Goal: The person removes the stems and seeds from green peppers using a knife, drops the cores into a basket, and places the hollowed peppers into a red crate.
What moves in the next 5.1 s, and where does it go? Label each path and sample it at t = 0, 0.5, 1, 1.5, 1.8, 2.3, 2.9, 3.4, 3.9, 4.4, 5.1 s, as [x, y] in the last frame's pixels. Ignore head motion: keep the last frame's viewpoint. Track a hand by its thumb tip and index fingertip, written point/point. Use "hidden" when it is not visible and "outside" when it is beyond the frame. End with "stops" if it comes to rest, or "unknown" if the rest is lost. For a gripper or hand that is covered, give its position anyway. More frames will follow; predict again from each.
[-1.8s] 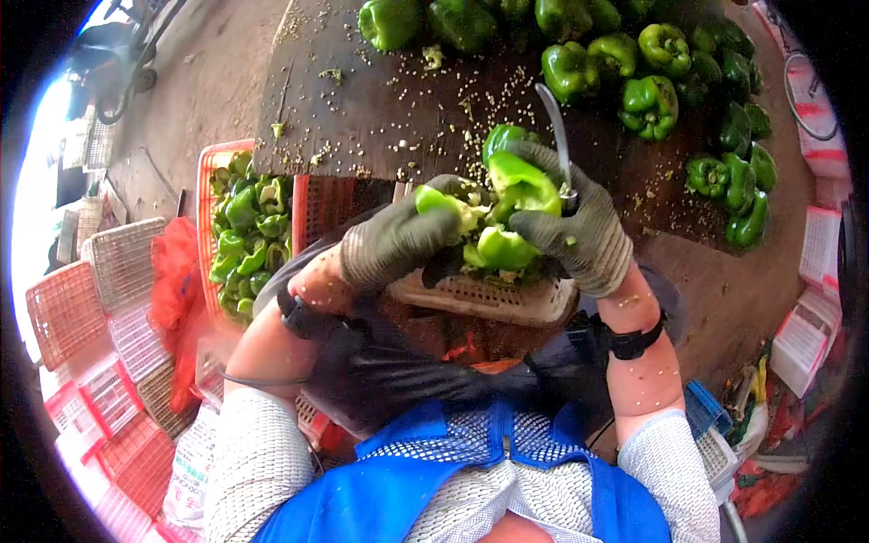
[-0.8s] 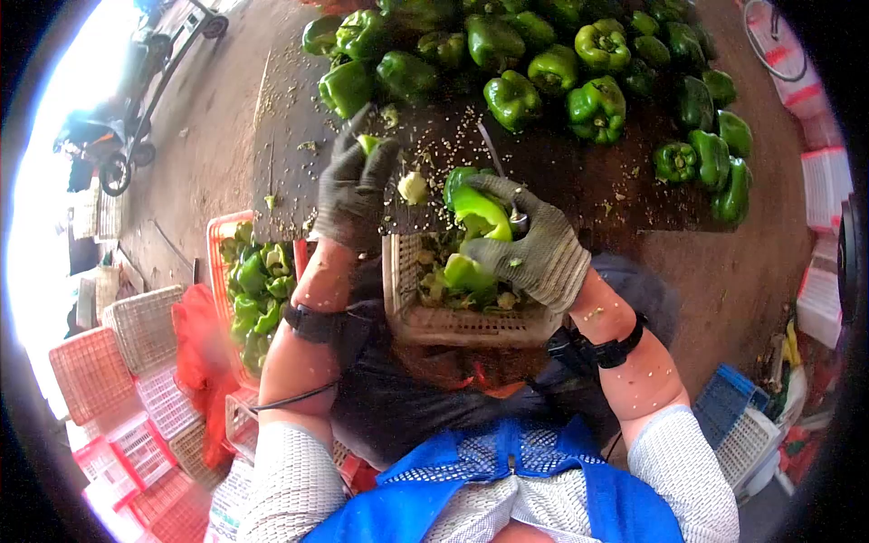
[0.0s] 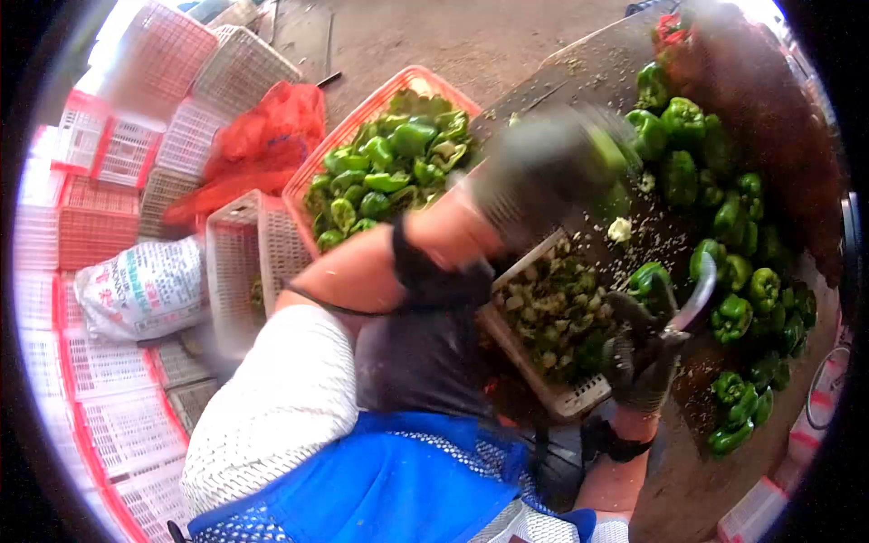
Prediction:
curved knife: [686, 315] [714, 326] [747, 366] [754, 372] [748, 367] [754, 366] [671, 321] [667, 294] [687, 319] [705, 316] [695, 302]
split green pepper: [604, 156] [413, 169] hidden hidden hidden hidden hidden hidden hidden hidden hidden
small dark green pepper: [650, 282] [650, 282] [650, 282] [650, 282] [650, 282] [671, 260] [700, 292] [720, 256] [663, 238] [680, 307] [660, 300]
left hand: [617, 190]/[622, 163] [440, 184]/[434, 175] [534, 120]/[529, 105] [403, 128]/[408, 99] [691, 297]/[682, 254] [696, 235]/[684, 246] [681, 339]/[722, 252] [731, 269]/[726, 201] [671, 183]/[681, 221] [693, 259]/[683, 294] [679, 228]/[675, 263]
right hand: [695, 326]/[663, 280] [716, 328]/[694, 297] [752, 362]/[736, 336] [752, 359]/[739, 335] [747, 351]/[736, 333] [739, 362]/[736, 350] [644, 340]/[645, 323] [635, 315]/[632, 299] [663, 321]/[661, 307] [662, 324]/[699, 295] [668, 322]/[699, 293]

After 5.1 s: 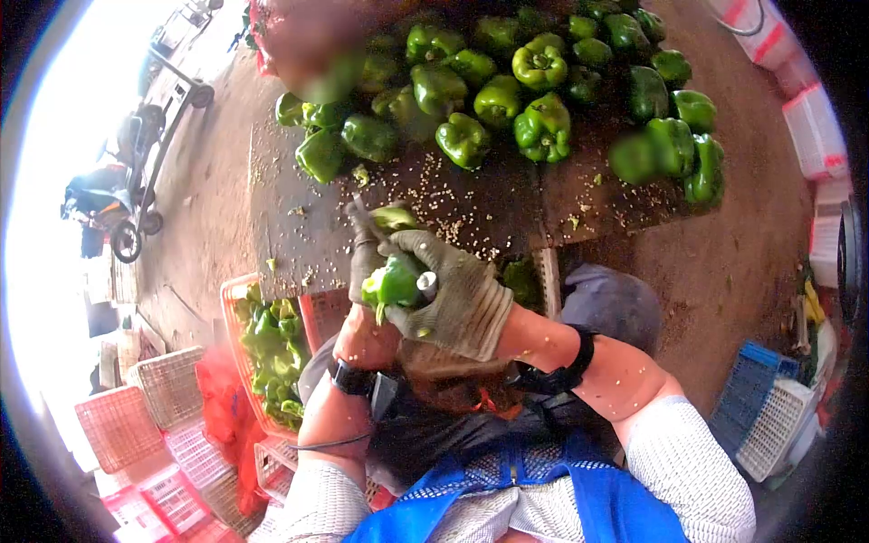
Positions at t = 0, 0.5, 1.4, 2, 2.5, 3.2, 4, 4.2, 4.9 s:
curved knife: [401, 252] [468, 212] [454, 230] [453, 223] [447, 225] [415, 249] [459, 239] [462, 226] [445, 240]
small dark green pepper: [396, 278] [425, 262] [429, 260] [434, 257] [428, 255] [417, 288] [442, 280] [449, 262] [434, 277]
left hand: [347, 218]/[394, 223] [199, 260]/[229, 236] [391, 331]/[382, 282] [423, 270]/[417, 260] [399, 273]/[396, 265] [419, 323]/[431, 294] [450, 332]/[463, 275] [462, 309]/[463, 268] [457, 309]/[460, 285]
right hand: [395, 302]/[392, 243] [424, 265]/[422, 215] [423, 285]/[411, 242] [424, 292]/[419, 236] [419, 283]/[411, 230] [400, 325]/[393, 271] [429, 304]/[425, 257] [430, 290]/[431, 250] [419, 294]/[422, 270]

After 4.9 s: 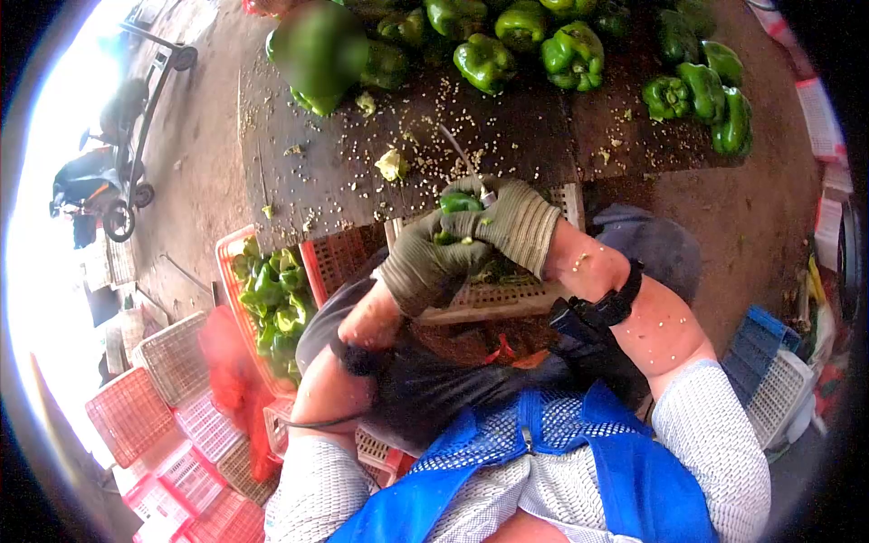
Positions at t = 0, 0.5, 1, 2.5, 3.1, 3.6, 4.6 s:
curved knife: [471, 168] [503, 137] [517, 132] [612, 140] [630, 91] [594, 116] [450, 211]
small dark green pepper: [459, 210] [475, 185] [483, 179] hidden hidden hidden hidden
large light green pepper: hidden hidden hidden [533, 297] [490, 286] [452, 275] [352, 139]
left hand: [490, 246]/[491, 219] [432, 277]/[450, 256] [484, 263]/[434, 143] [356, 277]/[356, 274] [548, 219]/[535, 207] [445, 290]/[451, 239] [380, 181]/[294, 112]
right hand: [443, 230]/[444, 203] [460, 202]/[447, 172] [478, 168]/[466, 159] [619, 126]/[528, 126] [598, 107]/[568, 112] [557, 157]/[532, 139] [423, 272]/[410, 255]

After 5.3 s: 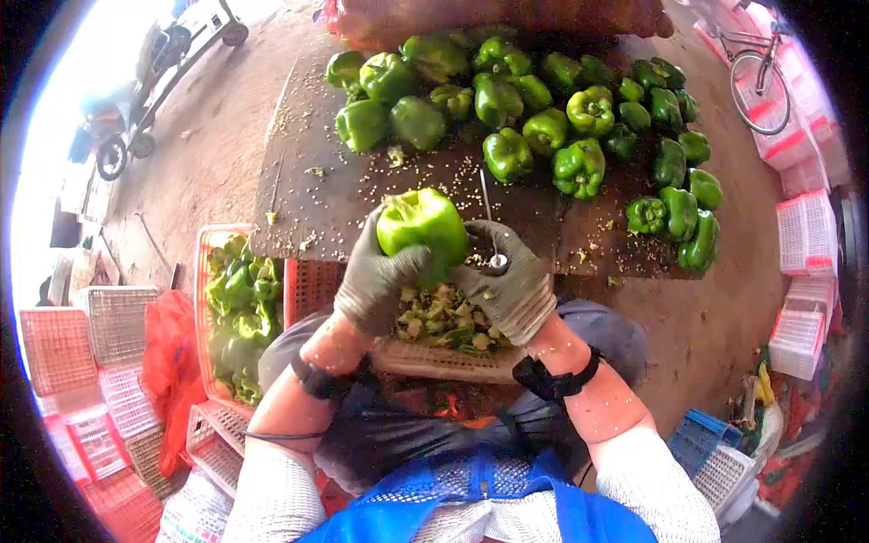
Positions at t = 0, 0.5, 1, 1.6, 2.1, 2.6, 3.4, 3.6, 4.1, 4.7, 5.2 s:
curved knife: [492, 228] [487, 263] [492, 249] [467, 248] [500, 255] [536, 204] [485, 240] [467, 243] [496, 221] [465, 222] [449, 242]
large light green pepper: [421, 233] [445, 288] [445, 269] [453, 244] [440, 282] [482, 303] [216, 289] [309, 263] [485, 236] [454, 240] [450, 239]
left hand: [433, 247]/[420, 200] [449, 329]/[463, 275] [434, 289]/[451, 254] [434, 223]/[426, 214] [377, 219]/[445, 244] [472, 389]/[493, 316] [207, 266]/[227, 250] [318, 249]/[319, 228] [440, 199]/[457, 208] [438, 230]/[430, 205] [422, 227]/[439, 245]
right hand: [452, 268]/[469, 230] [445, 332]/[460, 271] [454, 310]/[461, 265] [437, 290]/[466, 233] [464, 335]/[458, 272] [502, 252]/[486, 236] [449, 274]/[441, 252] [429, 292]/[428, 252] [460, 262]/[471, 215] [467, 264]/[465, 230] [462, 251]/[469, 214]

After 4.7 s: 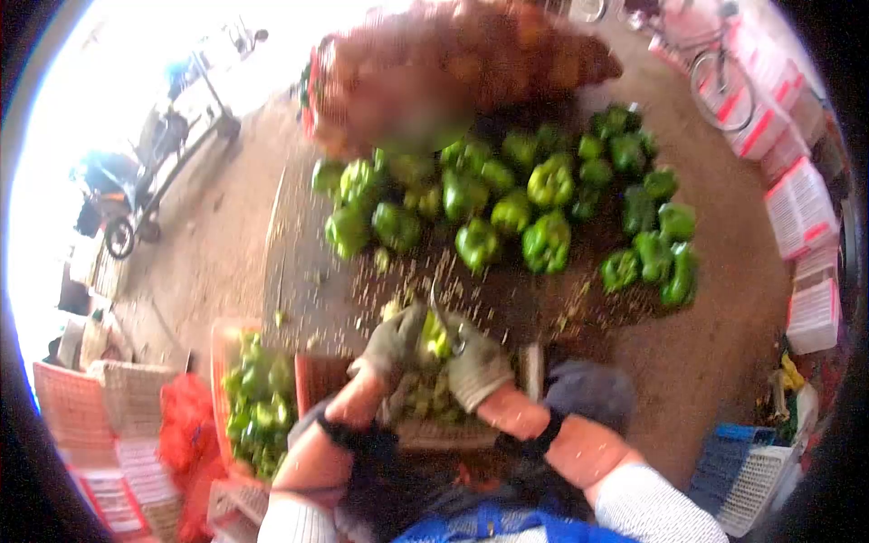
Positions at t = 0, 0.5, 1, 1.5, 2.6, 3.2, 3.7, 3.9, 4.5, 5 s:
curved knife: [443, 315] [432, 333] [421, 349] [437, 375] [424, 395] [442, 367] [459, 335] [460, 337] [431, 375] [484, 312]
large light green pepper: [433, 334] [427, 332] [417, 336] [409, 359] [407, 367] [429, 375] [437, 362] [434, 364] [417, 364] [450, 341]
left hand: [421, 324]/[413, 302] [403, 327]/[422, 338] [427, 360]/[446, 351] [433, 405]/[451, 376] [436, 400]/[444, 377] [420, 388]/[439, 390] [466, 435]/[461, 425] [438, 434]/[444, 429] [432, 406]/[444, 383] [442, 431]/[458, 403]
right hand: [449, 351]/[444, 322] [445, 339]/[446, 307] [429, 351]/[430, 318] [436, 377]/[412, 349] [426, 388]/[418, 348] [440, 387]/[442, 348] [442, 376]/[438, 354] [442, 371]/[441, 345] [437, 375]/[431, 347] [459, 355]/[454, 346]

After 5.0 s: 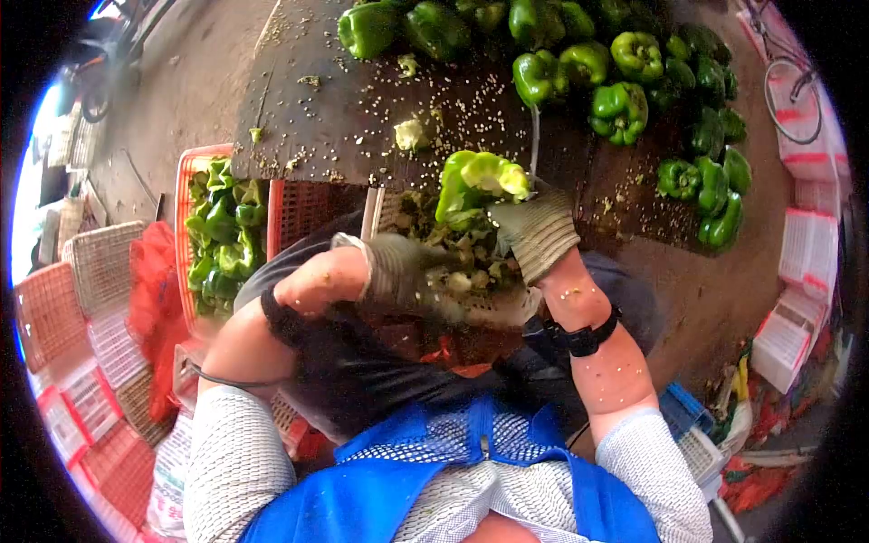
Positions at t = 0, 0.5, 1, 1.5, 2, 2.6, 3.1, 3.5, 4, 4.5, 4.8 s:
curved knife: [534, 160] [503, 180] [527, 181] [495, 184] [550, 166] [541, 184] [470, 199] [430, 210] [507, 169] [534, 155] [576, 163]
large light green pepper: [481, 185] [371, 195] [171, 322] hidden hidden hidden hidden hidden hidden hidden hidden
green bell pepper: [369, 29] [369, 29] [369, 29] [369, 29] [368, 15] [447, 132] [452, 143] [406, 93] [457, 191] [448, 162] [473, 185]
left hand: [450, 305]/[475, 270] [372, 223]/[380, 191] [172, 318]/[168, 319] [200, 293]/[188, 284] [405, 40]/[396, 7] [507, 171]/[442, 59] [503, 186]/[427, 71] [351, 49]/[412, 58] [431, 125]/[487, 172] [432, 117]/[425, 110] [413, 87]/[466, 120]
right hand: [490, 207]/[483, 193] [447, 234]/[446, 208] [478, 209]/[478, 195] [441, 216]/[442, 204] [504, 199]/[505, 183] [497, 233]/[485, 211] [429, 258]/[420, 238] [414, 250]/[416, 245] [458, 233]/[487, 150] [471, 212]/[493, 135] [491, 213]/[514, 139]

